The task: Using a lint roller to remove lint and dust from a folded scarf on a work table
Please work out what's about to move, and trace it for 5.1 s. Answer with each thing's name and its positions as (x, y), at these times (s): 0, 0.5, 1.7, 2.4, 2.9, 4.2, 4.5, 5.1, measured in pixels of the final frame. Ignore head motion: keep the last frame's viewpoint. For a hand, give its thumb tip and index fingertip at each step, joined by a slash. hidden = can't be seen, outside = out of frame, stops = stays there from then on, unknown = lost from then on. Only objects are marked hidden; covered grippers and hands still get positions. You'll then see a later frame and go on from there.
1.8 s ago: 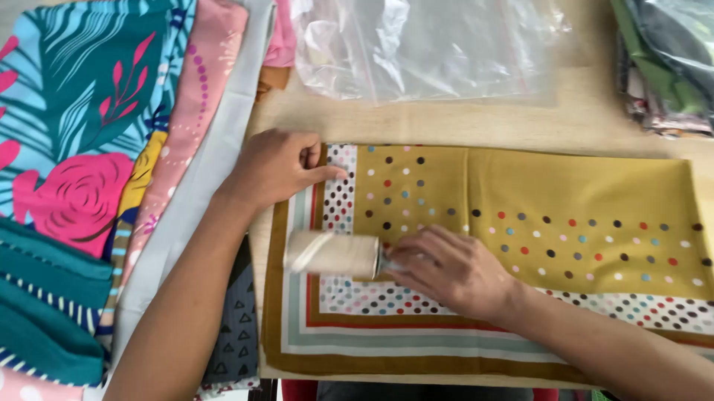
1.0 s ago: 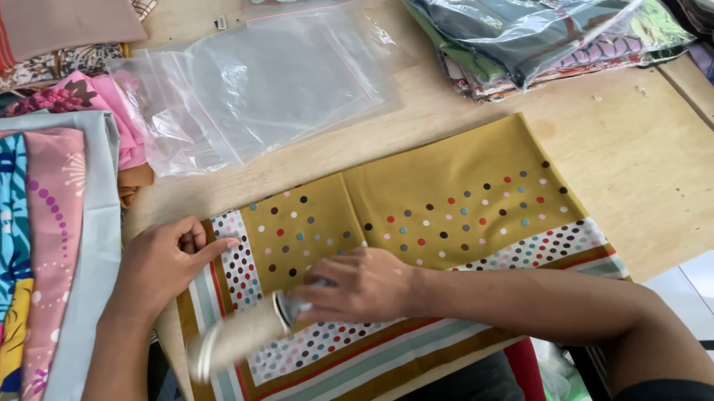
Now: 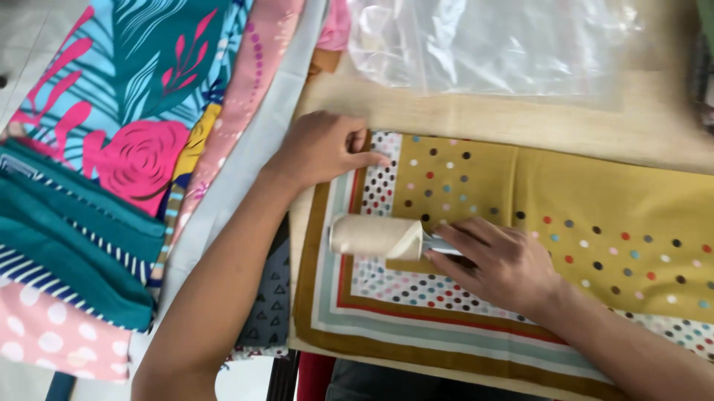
lint roller with gray handle: (394, 238) (392, 238) (391, 229) (402, 338) (559, 270) (565, 152) (566, 212) (590, 221)
left hand: (388, 164)/(353, 154) (383, 159)/(353, 152) (391, 165)/(352, 153) (384, 163)/(353, 155) (386, 133)/(351, 138) outside/(586, 398) (608, 400)/(584, 395) outside/(594, 397)
right hand: (434, 253)/(437, 236) (426, 252)/(432, 236) (428, 257)/(431, 229) (442, 319)/(441, 295) (612, 286)/(614, 274) (598, 167)/(610, 157) (605, 213)/(616, 209) (635, 224)/(636, 223)

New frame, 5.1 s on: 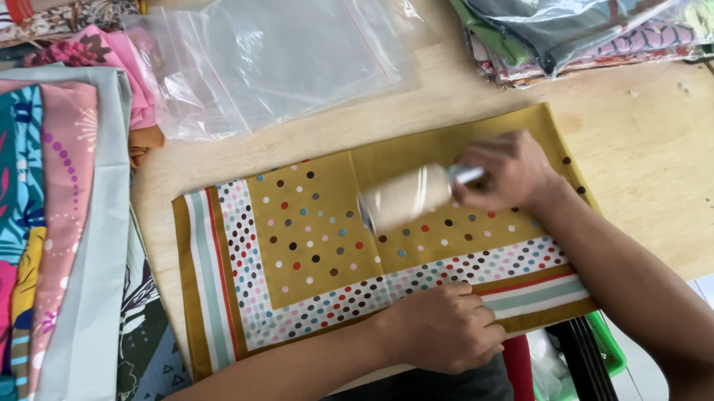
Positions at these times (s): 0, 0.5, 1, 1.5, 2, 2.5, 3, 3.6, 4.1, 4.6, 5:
lint roller with gray handle: (424, 190) (420, 212) (411, 170) (422, 129) (459, 97) (546, 168) (539, 168) (552, 225) (533, 181) (543, 200) (547, 214)
left hand: (501, 348)/(478, 339) (502, 349)/(478, 341) (502, 349)/(478, 341) (506, 348)/(473, 342) (505, 355)/(482, 343) (527, 347)/(523, 337) (493, 142)/(497, 137) (495, 141)/(511, 134) (499, 143)/(516, 138) (495, 142)/(511, 139) (495, 141)/(504, 140)
right hand: (451, 180)/(458, 177) (451, 199)/(465, 186) (444, 169)/(459, 165) (454, 138)/(466, 137) (498, 106)/(507, 102) (593, 147)/(591, 162) (587, 142)/(598, 162) (591, 166)/(607, 189) (596, 154)/(605, 177) (585, 168)/(604, 190) (589, 172)/(605, 191)

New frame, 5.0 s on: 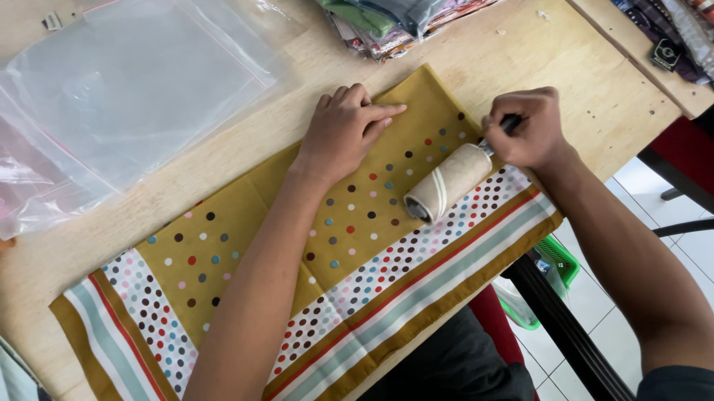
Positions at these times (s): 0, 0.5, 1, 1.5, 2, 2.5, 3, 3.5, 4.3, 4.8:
lint roller with gray handle: (461, 173) (450, 157) (445, 147) (470, 177) (459, 159) (451, 125) (475, 175) (442, 152) (522, 239) (557, 252)
right hand: (483, 122)/(502, 135) (482, 106)/(497, 134) (483, 102)/(494, 127) (489, 117)/(501, 137) (491, 96)/(500, 126) (499, 79)/(506, 111) (497, 105)/(506, 133) (484, 109)/(493, 126) (569, 172)/(561, 203) (602, 186)/(600, 208)

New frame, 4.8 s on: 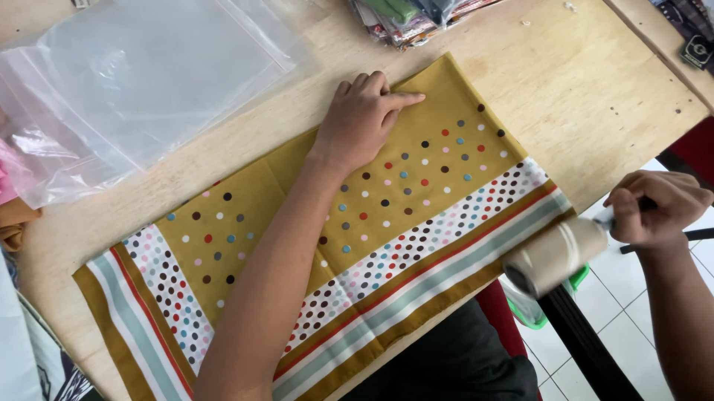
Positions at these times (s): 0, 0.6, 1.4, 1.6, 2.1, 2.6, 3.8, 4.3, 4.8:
lint roller with gray handle: (571, 247) (554, 179) (472, 14) (345, 18) (298, 26) (310, 40) stops
mustard polka-dot scarf: (329, 236) (329, 236) (329, 236) (329, 236) (329, 236) (329, 236) (329, 236) (387, 213) (401, 258)
left hand: (394, 108)/(422, 93) (393, 111)/(419, 94) (388, 106)/(411, 92) (391, 106)/(402, 99) (388, 116)/(403, 119) (403, 114)/(404, 75) (444, 63)/(456, 66) (492, 12)/(518, 30) (388, 62)/(377, 84)
right hand: (622, 182)/(617, 204) (603, 125)/(610, 157) (483, 66)/(469, 93) (362, 60)/(384, 75) (328, 56)/(320, 26) (528, 180)/(554, 165) (549, 205)/(560, 208) unknown

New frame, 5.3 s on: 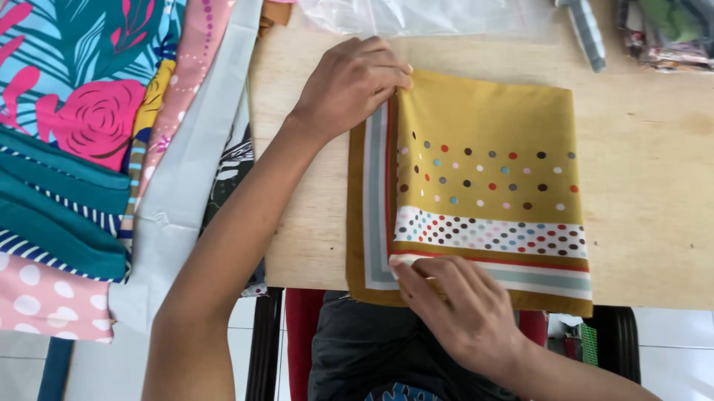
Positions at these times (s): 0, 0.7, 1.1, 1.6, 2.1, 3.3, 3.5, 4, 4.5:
lint roller with gray handle: (580, 13) (580, 13) (580, 13) (580, 13) (580, 13) (580, 13) (580, 13) outside (488, 159)
mustard polka-dot scarf: (482, 192) (455, 191) (456, 191) (457, 191) (450, 190) stops
left hand: (397, 83)/(410, 85) (364, 90)/(369, 89) (361, 93)/(367, 93) (348, 93)/(361, 101) (387, 75)/(400, 32) (491, 346)/(543, 287) (530, 346)/(589, 317) (538, 328)/(592, 300) (530, 301)/(525, 301)
right hand: (399, 282)/(399, 261) (344, 276)/(338, 264) (353, 295)/(341, 283) (366, 291)/(342, 276) (601, 267)/(616, 228) (560, 221)/(552, 172) (603, 96)/(614, 63) (608, 49)/(615, 12) (523, 152)/(527, 133)

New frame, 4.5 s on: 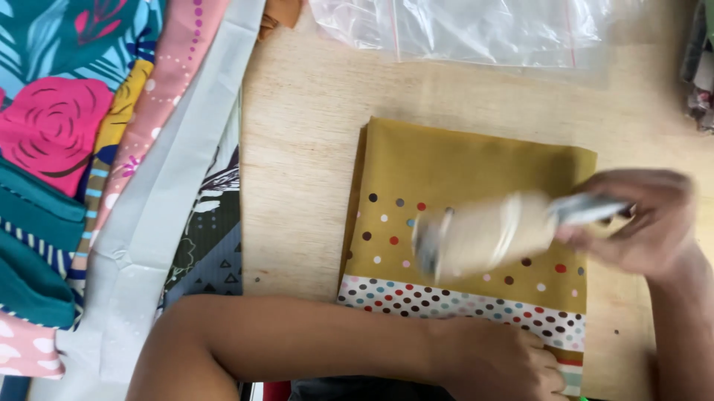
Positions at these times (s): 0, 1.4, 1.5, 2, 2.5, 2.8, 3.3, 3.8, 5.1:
lint roller with gray handle: (513, 228) (520, 128) (534, 197) (594, 255) (629, 155) (603, 222) (596, 183) (535, 220) (630, 263)
left hand: outside/(533, 396) outside outside outside outside (550, 400)/(530, 400) outside/(534, 400) stops
right hand: (557, 230)/(564, 205) (605, 125)/(602, 191) (602, 149)/(603, 202) (660, 179)/(647, 209) outside/(694, 207) (678, 185)/(667, 225) (682, 175)/(652, 222) (626, 185)/(627, 236) (694, 195)/(668, 224)

